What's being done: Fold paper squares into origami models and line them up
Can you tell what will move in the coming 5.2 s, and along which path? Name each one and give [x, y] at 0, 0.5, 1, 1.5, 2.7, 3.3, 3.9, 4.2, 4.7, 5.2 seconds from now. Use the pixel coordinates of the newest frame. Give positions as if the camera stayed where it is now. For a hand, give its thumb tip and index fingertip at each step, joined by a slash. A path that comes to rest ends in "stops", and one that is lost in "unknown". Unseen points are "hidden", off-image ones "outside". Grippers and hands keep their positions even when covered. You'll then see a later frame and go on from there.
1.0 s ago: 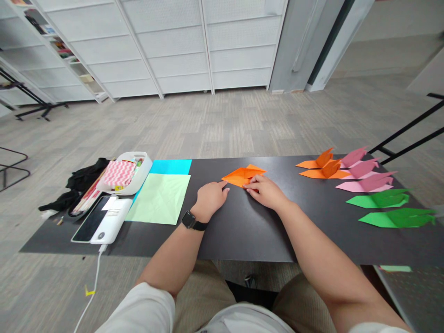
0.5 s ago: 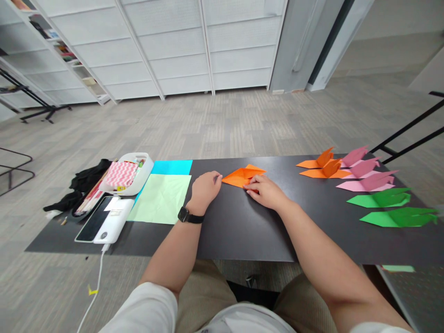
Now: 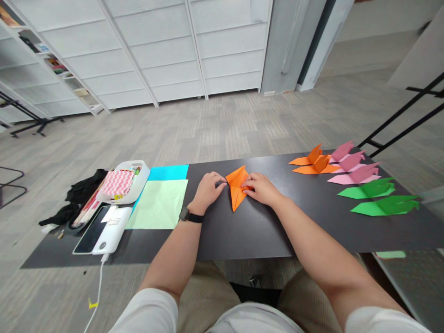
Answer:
left hand: [224, 184]/[226, 183] [229, 189]/[233, 188] [234, 193]/[241, 193] [233, 191]/[236, 187] [237, 197]/[239, 189] [237, 197]/[239, 189] [243, 200]/[245, 187] [237, 193]/[238, 188] [222, 185]/[221, 187] [228, 188]/[229, 183]
right hand: [245, 191]/[241, 188] [251, 185]/[241, 188] [256, 185]/[241, 186] [252, 182]/[242, 180] [256, 182]/[253, 181] [264, 177]/[262, 177] [246, 187]/[242, 187] stops

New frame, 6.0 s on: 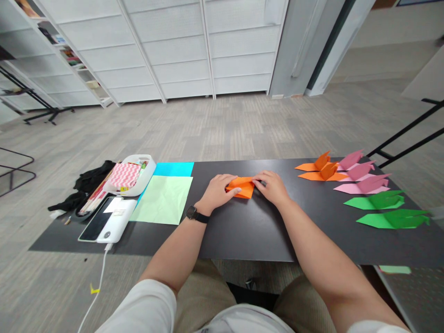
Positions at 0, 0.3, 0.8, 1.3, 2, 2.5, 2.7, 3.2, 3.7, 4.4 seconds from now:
left hand: [239, 190]/[240, 179] [242, 195]/[236, 170] [233, 180]/[227, 167] [230, 184]/[231, 175] [232, 188]/[235, 185] [238, 194]/[241, 191] [231, 188]/[236, 186] [239, 193]/[239, 187] [232, 188]/[238, 187] [234, 189]/[238, 186]
right hand: [254, 181]/[251, 182] [258, 176]/[257, 177] [255, 180]/[253, 181] [251, 188]/[247, 185] [247, 195]/[245, 196] [251, 189]/[244, 187] [250, 192]/[244, 191] [261, 187]/[247, 178] [256, 187]/[244, 183] [255, 189]/[243, 183]

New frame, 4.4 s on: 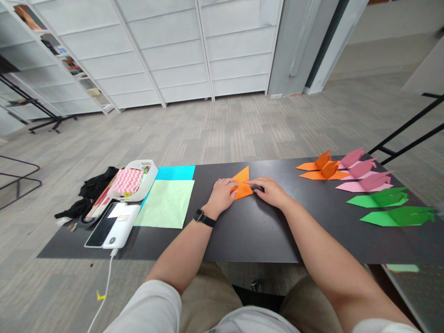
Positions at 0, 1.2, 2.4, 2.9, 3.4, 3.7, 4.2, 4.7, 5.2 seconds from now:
left hand: [236, 191]/[239, 188] [242, 194]/[247, 194] [248, 201]/[254, 196] [249, 202]/[249, 192] [249, 203]/[250, 190] [249, 204]/[250, 191] [242, 196]/[249, 189] [237, 195]/[249, 189] [230, 193]/[242, 183]
right hand: [257, 190]/[245, 184] [255, 185]/[255, 185] [258, 181]/[256, 179] [248, 195]/[248, 178] [251, 187]/[254, 174] [253, 183]/[254, 175] [253, 184]/[254, 184] [249, 203]/[249, 192] [250, 193]/[246, 186]

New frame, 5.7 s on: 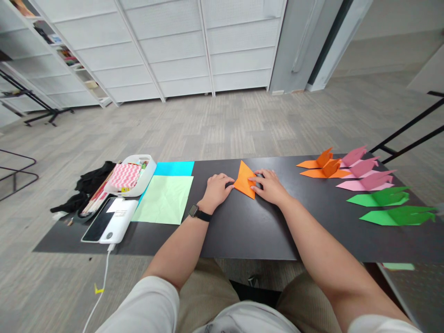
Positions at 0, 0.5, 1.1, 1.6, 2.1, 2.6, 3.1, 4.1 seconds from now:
left hand: [233, 186]/[234, 183] [231, 186]/[235, 184] [236, 188]/[236, 188] [237, 188]/[235, 187] [238, 186]/[236, 184] [240, 193]/[247, 188] [243, 202]/[247, 196] [243, 198]/[243, 190]
right hand: [253, 187]/[248, 181] [253, 187]/[248, 181] [251, 194]/[247, 188] [250, 194]/[246, 192] [249, 193]/[242, 188] [253, 188]/[246, 183] stops

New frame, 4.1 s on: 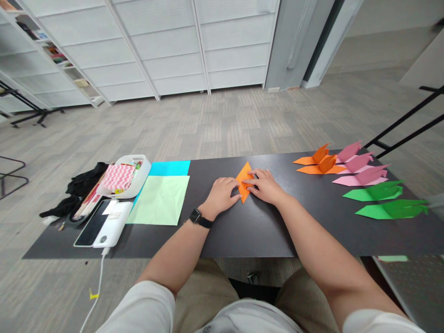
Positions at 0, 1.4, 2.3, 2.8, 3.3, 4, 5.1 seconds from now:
left hand: [240, 196]/[240, 188] [246, 200]/[242, 187] [241, 191]/[242, 189] [239, 187]/[240, 179] [239, 187]/[241, 187] [243, 191]/[245, 188] [239, 189]/[242, 188]
right hand: [249, 188]/[242, 183] [249, 187]/[242, 183] [252, 183]/[248, 180] [252, 184]/[249, 181] [254, 187]/[249, 187] [255, 188]/[243, 187] [261, 184]/[250, 187]

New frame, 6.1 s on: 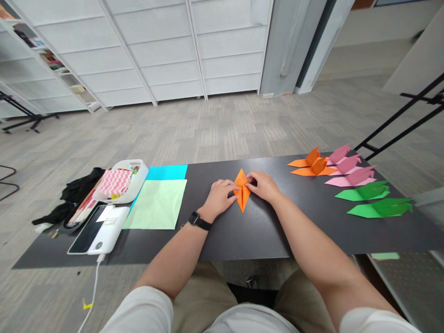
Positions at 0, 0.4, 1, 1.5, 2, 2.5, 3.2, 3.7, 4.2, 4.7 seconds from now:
left hand: [237, 196]/[239, 191] [236, 196]/[240, 185] [235, 194]/[241, 184] [238, 190]/[238, 189] [232, 193]/[238, 191] [237, 201]/[240, 198] [231, 183]/[232, 185] [232, 189]/[231, 182] [224, 187]/[228, 183] [236, 187]/[235, 185]

